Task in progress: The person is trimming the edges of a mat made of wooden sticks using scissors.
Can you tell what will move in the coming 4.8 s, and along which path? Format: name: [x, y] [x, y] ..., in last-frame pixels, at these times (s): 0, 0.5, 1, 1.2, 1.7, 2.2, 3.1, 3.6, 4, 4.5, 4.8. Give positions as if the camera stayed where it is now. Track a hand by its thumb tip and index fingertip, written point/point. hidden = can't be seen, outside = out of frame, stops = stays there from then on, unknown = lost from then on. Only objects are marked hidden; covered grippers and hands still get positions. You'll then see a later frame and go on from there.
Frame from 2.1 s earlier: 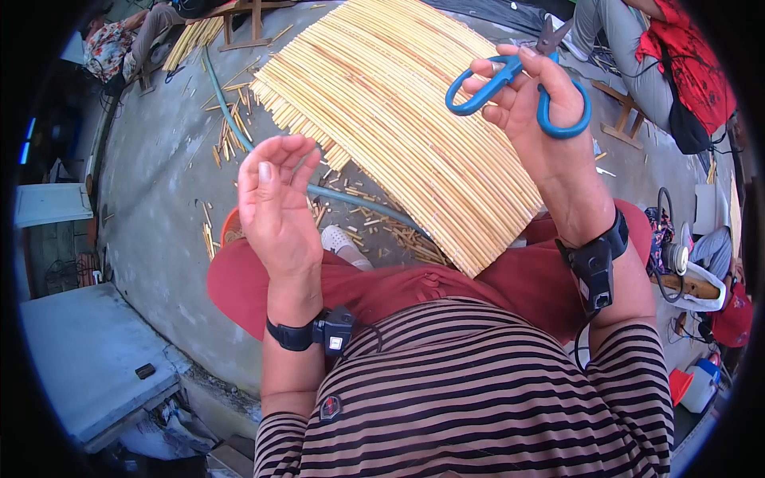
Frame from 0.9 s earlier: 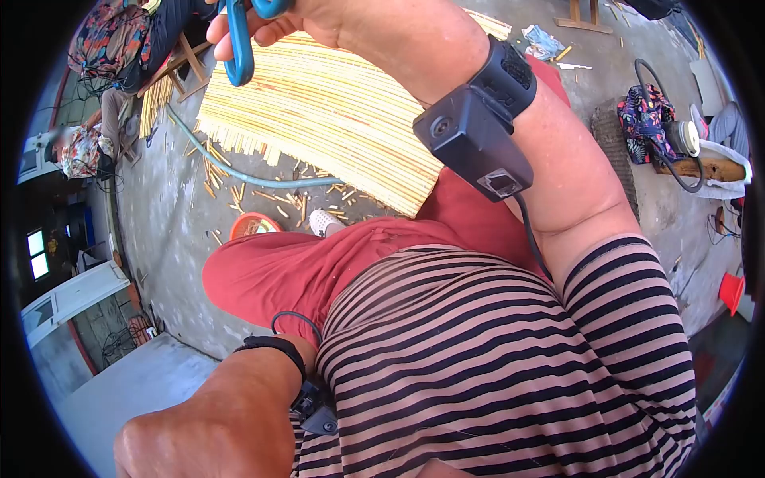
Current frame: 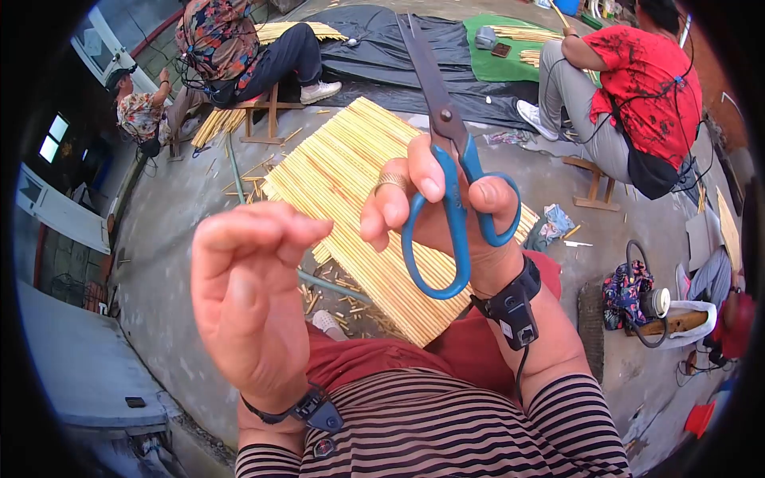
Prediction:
blue-handled scissors: [453, 149] [448, 184] [431, 212] [411, 222] [347, 211] [385, 159] [351, 199] [339, 212] [330, 222] [328, 234] [327, 236]
left hand: [236, 292]/[272, 213] [425, 265]/[405, 182] [368, 276]/[389, 187] [375, 255]/[400, 201] [287, 228]/[321, 231] [308, 304]/[308, 233] outside outside [538, 462]/[574, 449] outside/[531, 473] [472, 473]/[520, 473]
right hand: [493, 187]/[443, 196] [496, 205]/[471, 230] [489, 232]/[449, 261] [469, 240]/[426, 270] [347, 239]/[324, 256] [369, 151]/[357, 167] [334, 211]/[336, 220] [326, 228]/[333, 234] [322, 238]/[329, 242] [317, 247]/[326, 249] [320, 251]/[328, 250]

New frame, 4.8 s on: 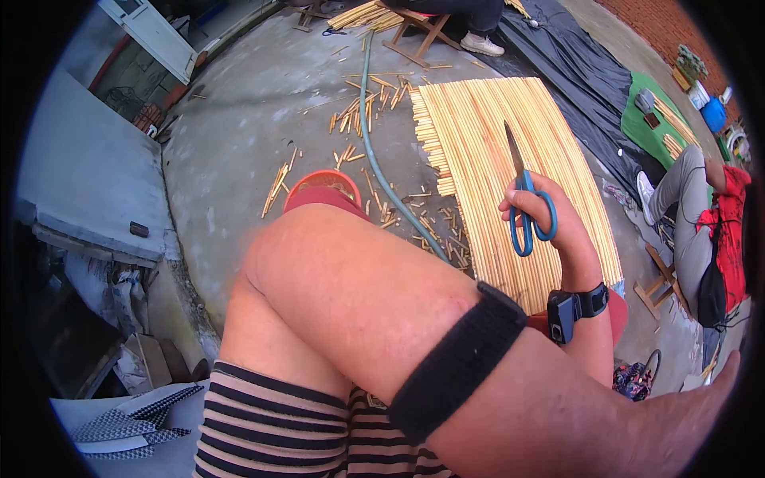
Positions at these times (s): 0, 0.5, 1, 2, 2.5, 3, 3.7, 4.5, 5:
blue-handled scissors: [522, 183] [566, 161] [528, 189] [471, 229] [467, 223] [466, 232] [467, 223] stops
left hand: [628, 441]/[657, 441] [596, 430]/[639, 437] unknown
right hand: [511, 191]/[508, 195] [558, 154]/[545, 177] unknown

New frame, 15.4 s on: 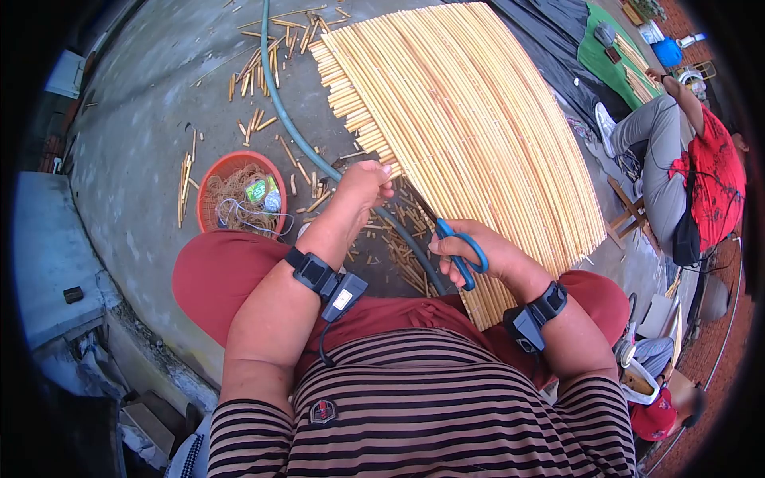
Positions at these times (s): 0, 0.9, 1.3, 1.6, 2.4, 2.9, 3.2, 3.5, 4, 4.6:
right hand: [433, 245]/[436, 249] [422, 239]/[427, 247] [420, 242]/[430, 247] [423, 249]/[433, 252] [417, 240]/[427, 245] [420, 243]/[429, 252] [421, 240]/[431, 250] [416, 234]/[425, 243] [419, 253]/[426, 254] [418, 238]/[427, 246]

